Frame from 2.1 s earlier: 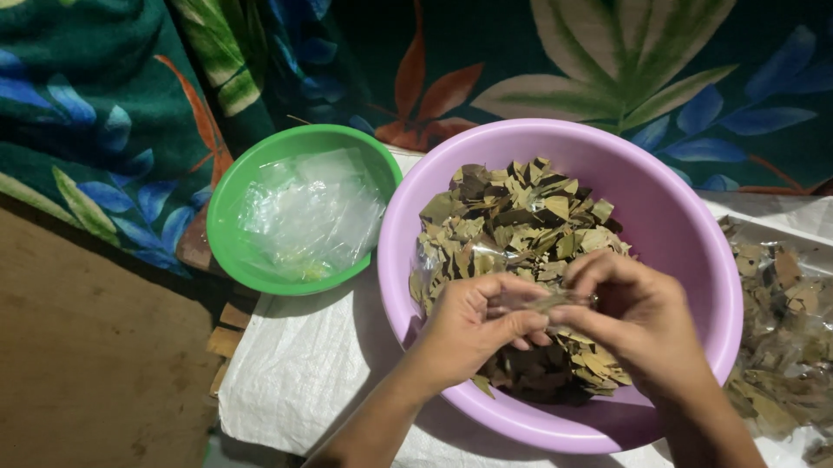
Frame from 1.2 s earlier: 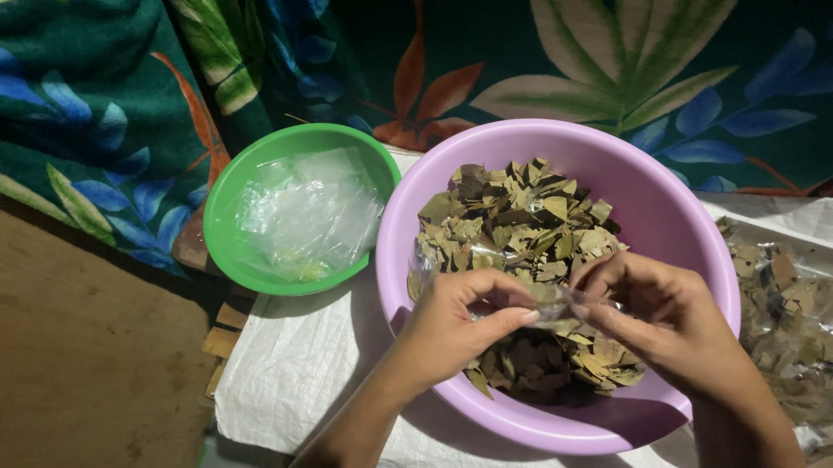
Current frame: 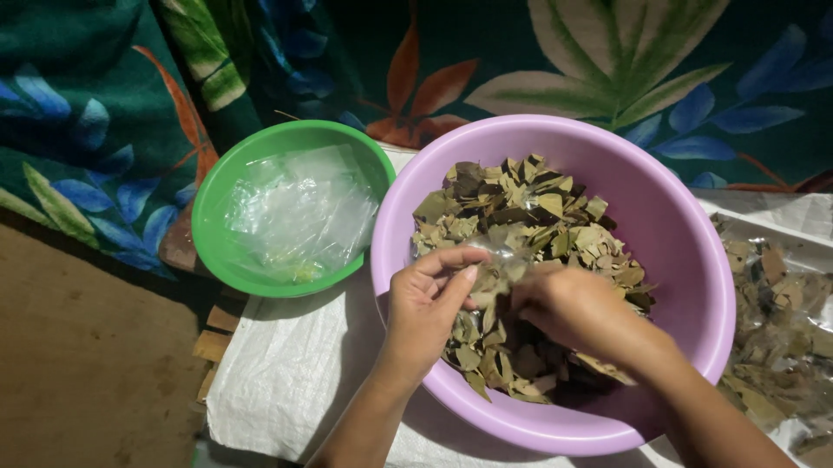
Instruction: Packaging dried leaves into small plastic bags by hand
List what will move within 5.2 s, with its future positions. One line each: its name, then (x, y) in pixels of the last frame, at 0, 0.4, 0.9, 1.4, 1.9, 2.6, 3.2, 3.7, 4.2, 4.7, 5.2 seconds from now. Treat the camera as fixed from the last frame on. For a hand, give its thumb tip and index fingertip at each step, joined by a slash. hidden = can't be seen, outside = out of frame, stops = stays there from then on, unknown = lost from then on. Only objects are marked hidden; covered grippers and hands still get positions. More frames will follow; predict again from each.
small clear plastic bag of leaves: (497, 266) (501, 262) (492, 253) (498, 250) (511, 278) (508, 284) (509, 285) (508, 286) (507, 285) (505, 281) (503, 279)
dried bay leaf: hidden hidden hidden (511, 306) (568, 260) (564, 256) (546, 280) (533, 283) (530, 287) (522, 285) (516, 281)
left hand: (476, 271)/(486, 255) (477, 272)/(485, 250) (491, 290)/(487, 236) (497, 293)/(489, 235) (494, 286)/(502, 267) (485, 278)/(476, 229) (486, 275)/(476, 228) (486, 277)/(475, 228) (483, 274)/(470, 225) (478, 270)/(461, 221) (476, 270)/(458, 222)
right hand: (518, 315)/(508, 312) (540, 314)/(530, 307) (527, 347)/(522, 336) (523, 309)/(517, 293) (585, 255)/(581, 238) (580, 258)/(589, 239) (561, 274)/(568, 264) (538, 274)/(551, 272) (543, 272)/(560, 276) (499, 331)/(531, 256) (544, 283)/(537, 253)

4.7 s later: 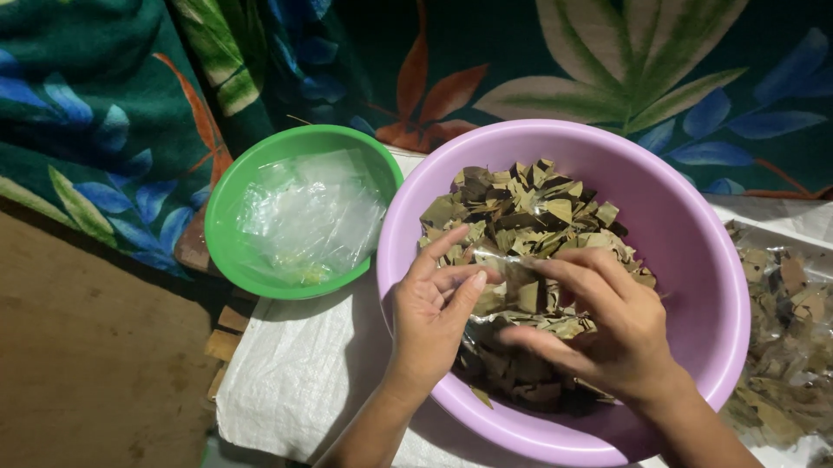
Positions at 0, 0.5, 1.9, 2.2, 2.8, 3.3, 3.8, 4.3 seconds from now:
small clear plastic bag of leaves: (510, 289) (508, 287) (515, 303) (524, 305) (525, 316) (523, 314) (528, 320) (536, 337)
left hand: (484, 277)/(468, 228) (482, 278)/(464, 229) (521, 308)/(484, 230) (526, 311)/(465, 217) (531, 322)/(523, 309) (521, 311)/(516, 301) (529, 312)/(531, 304) (552, 328)/(546, 311)
right hand: (503, 340)/(537, 265) (550, 292)/(543, 262) (549, 303)/(546, 296) (553, 304)/(564, 301) (555, 308)/(563, 303) (558, 308)/(560, 296) (557, 305)/(551, 303) (553, 311)/(546, 309)

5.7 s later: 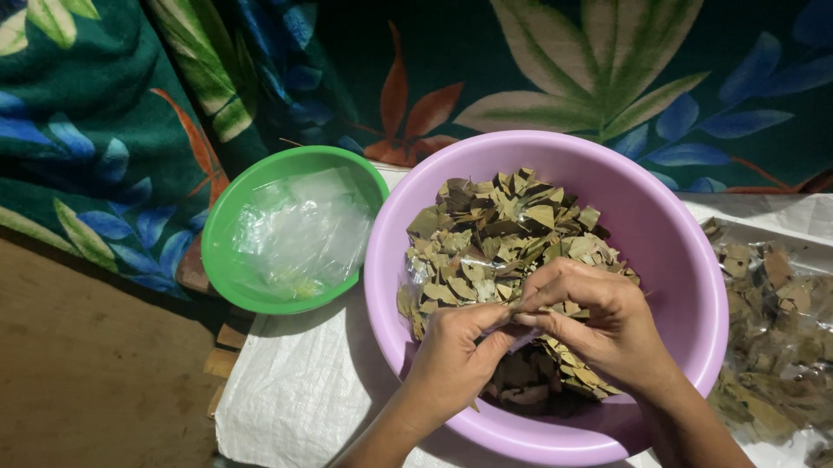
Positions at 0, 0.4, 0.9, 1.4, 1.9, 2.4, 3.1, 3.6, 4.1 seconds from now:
small clear plastic bag of leaves: (515, 328) (518, 300) (511, 318) (507, 311) (503, 296) (506, 316) (510, 320) (508, 313) (508, 308)
left hand: (524, 328)/(540, 317) (500, 311)/(494, 294) (513, 316)/(510, 306) (499, 302)/(503, 297) (471, 287)/(474, 278) (528, 341)/(515, 290) (528, 350)/(509, 333) (521, 333)/(500, 326) (513, 316)/(514, 309)
right hand: (525, 317)/(521, 315) (546, 297)/(553, 278) (519, 312)/(519, 292) (521, 308)/(522, 313) (517, 320)/(526, 326) (539, 319)/(536, 302) (546, 313)/(556, 310) (551, 310)/(554, 303) (547, 307)/(554, 301)

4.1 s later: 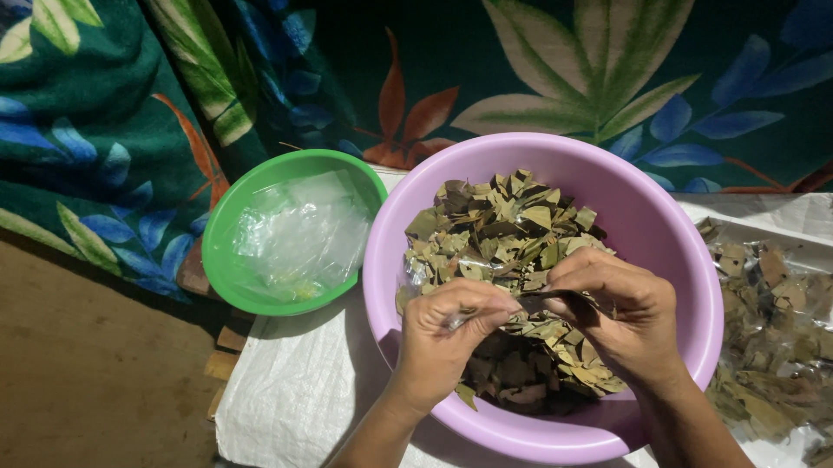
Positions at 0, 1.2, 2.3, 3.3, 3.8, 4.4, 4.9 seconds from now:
small clear plastic bag of leaves: (505, 307) (503, 300) (502, 330) (506, 323) (505, 318) (514, 314) (515, 308)
left hand: (510, 314)/(511, 308) (454, 283)/(476, 311) (483, 302)/(531, 275) (504, 298)/(512, 290) (506, 304)/(495, 307) (511, 316)/(490, 309) (513, 320)/(501, 317)
right hand: (544, 306)/(551, 299) (536, 301)/(550, 308) (527, 327)/(487, 327) (519, 313)/(511, 324) (522, 305)/(520, 313) (527, 302)/(528, 301) (531, 300)/(533, 300)

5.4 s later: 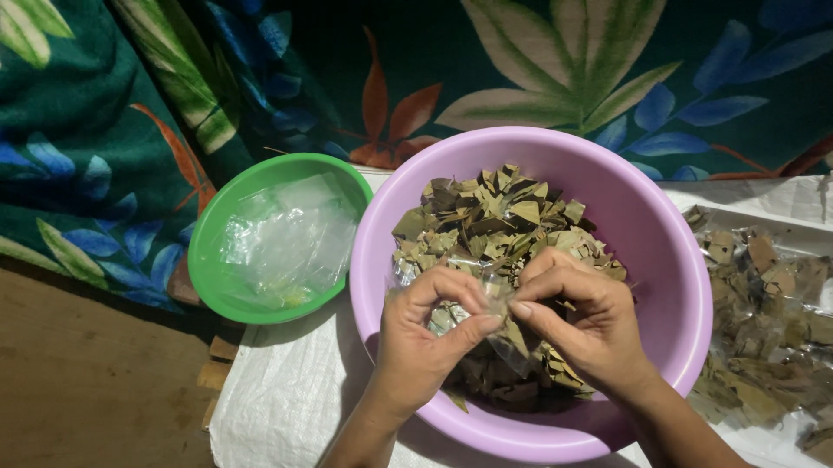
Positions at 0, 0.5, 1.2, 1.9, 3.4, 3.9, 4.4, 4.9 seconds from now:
small clear plastic bag of leaves: (502, 325) (488, 346) (491, 309) (488, 286) (491, 309) (487, 308) (489, 308) (488, 299)
left hand: (499, 318)/(478, 313) (506, 316)/(495, 322) (474, 285)/(470, 287) (499, 296)/(503, 292) (490, 313)/(493, 295) (474, 294)/(482, 281) (477, 292)/(486, 283) (482, 296)/(481, 281)
right hand: (512, 308)/(514, 307) (487, 352)/(490, 352) (544, 285)/(509, 272) (548, 252)/(521, 229) (520, 306)/(522, 295) (520, 287)/(525, 274) (526, 281)/(532, 273) (510, 289)/(515, 269)

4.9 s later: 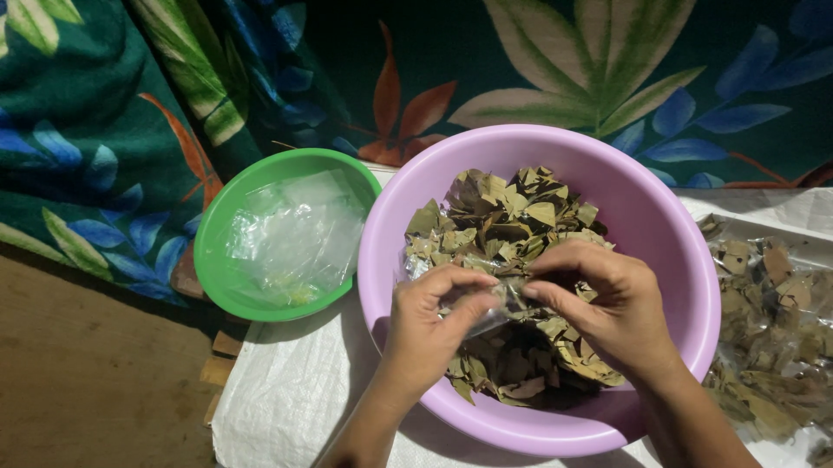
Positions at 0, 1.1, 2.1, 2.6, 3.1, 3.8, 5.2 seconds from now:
small clear plastic bag of leaves: (502, 304) (494, 302) (485, 298) (773, 291) hidden hidden hidden
left hand: (496, 300)/(495, 285) (522, 320)/(510, 283) (480, 289)/(478, 288) (451, 292)/(449, 278) (388, 275)/(400, 256) (394, 273)/(401, 253) (463, 271)/(456, 272)
right hand: (525, 295)/(531, 274) (509, 312)/(520, 312) (496, 316)/(500, 305) (720, 308)/(698, 274) unknown

